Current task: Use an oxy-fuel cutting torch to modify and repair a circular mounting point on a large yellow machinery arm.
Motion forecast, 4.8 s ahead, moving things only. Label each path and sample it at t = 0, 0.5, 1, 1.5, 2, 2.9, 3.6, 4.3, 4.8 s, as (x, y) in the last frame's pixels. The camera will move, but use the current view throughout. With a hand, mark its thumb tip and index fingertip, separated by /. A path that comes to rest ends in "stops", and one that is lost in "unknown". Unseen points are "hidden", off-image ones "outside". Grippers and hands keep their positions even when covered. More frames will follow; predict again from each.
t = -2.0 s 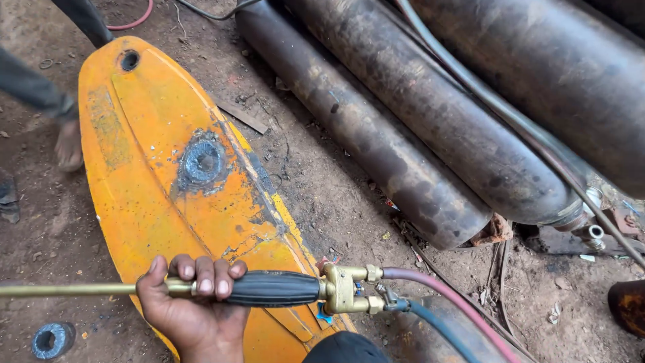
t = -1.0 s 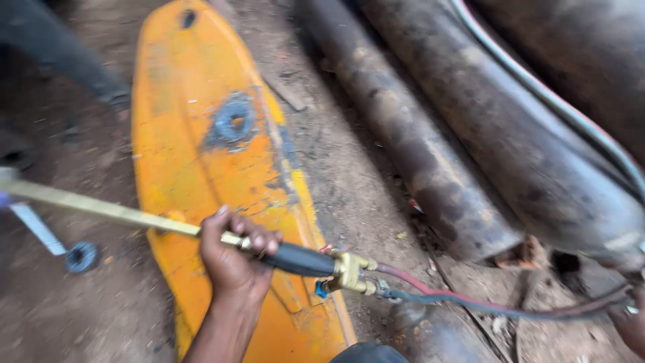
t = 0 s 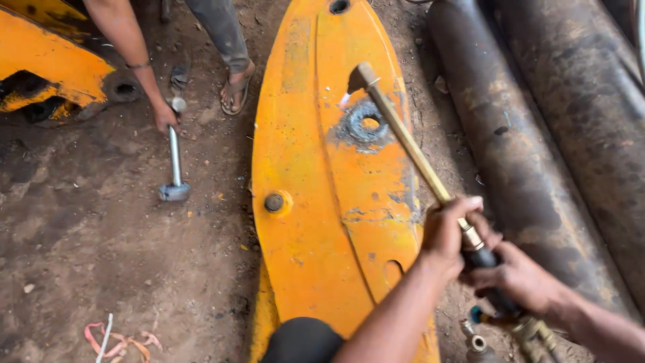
brass oxy-fuel cutting torch: (462, 224) (466, 207) (479, 192) (480, 189) (473, 190) (462, 191) (448, 187) hidden hidden
left hand: (473, 200)/(474, 217) (390, 259)/(374, 248) (415, 283)/(395, 266) (414, 291)/(414, 280) (415, 291)/(418, 281) (408, 288)/(390, 267) (303, 219)/(295, 209) unknown
right hand: (467, 279)/(466, 266) (470, 239)/(478, 240) (479, 226)/(484, 225) (481, 223)/(484, 224) (473, 222)/(479, 224) (461, 224)/(468, 226) (446, 220)/(450, 221) unknown

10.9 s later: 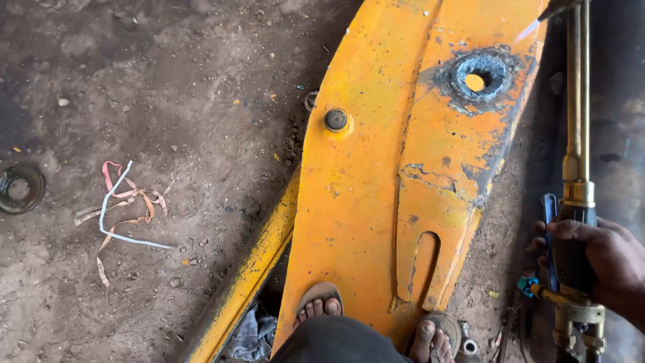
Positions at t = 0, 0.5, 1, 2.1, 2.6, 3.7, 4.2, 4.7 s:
brass oxy-fuel cutting torch: (577, 192) (606, 180) (620, 185) outside outside outside outside outside
machined steel bushing: hidden hidden hidden (531, 89) (526, 84) (527, 81) (517, 90) (518, 74)
right hand: (557, 227)/(548, 227) (578, 215)/(572, 204) (585, 218)/(573, 210) outside/(633, 213) outside/(637, 202) outside/(642, 203) unknown

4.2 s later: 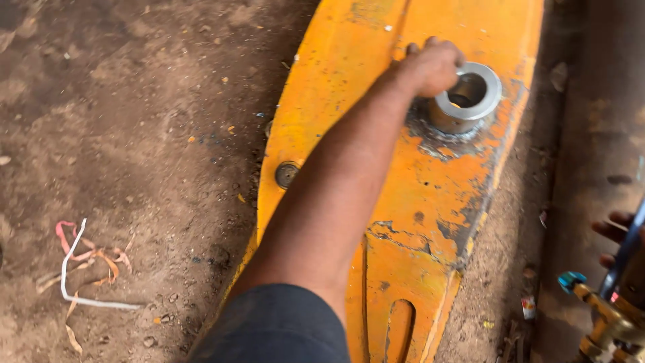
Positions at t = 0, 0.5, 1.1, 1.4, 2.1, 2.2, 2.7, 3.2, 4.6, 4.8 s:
brass oxy-fuel cutting torch: outside (637, 242) outside outside (609, 180) (604, 185) (540, 203) (519, 232) (569, 226) (553, 230)
machined steel bushing: (466, 97) (456, 88) (491, 70) (462, 80) (389, 289) (374, 311) (345, 350) stops
left hand: (446, 73)/(460, 66) (462, 100)/(461, 48) (465, 118)/(463, 38) (437, 114)/(430, 46) (372, 315)/(356, 236) (373, 327)/(349, 241) (317, 198)/(332, 153) (470, 221)/(402, 213) (495, 219)/(500, 234) (556, 207)/(535, 223)

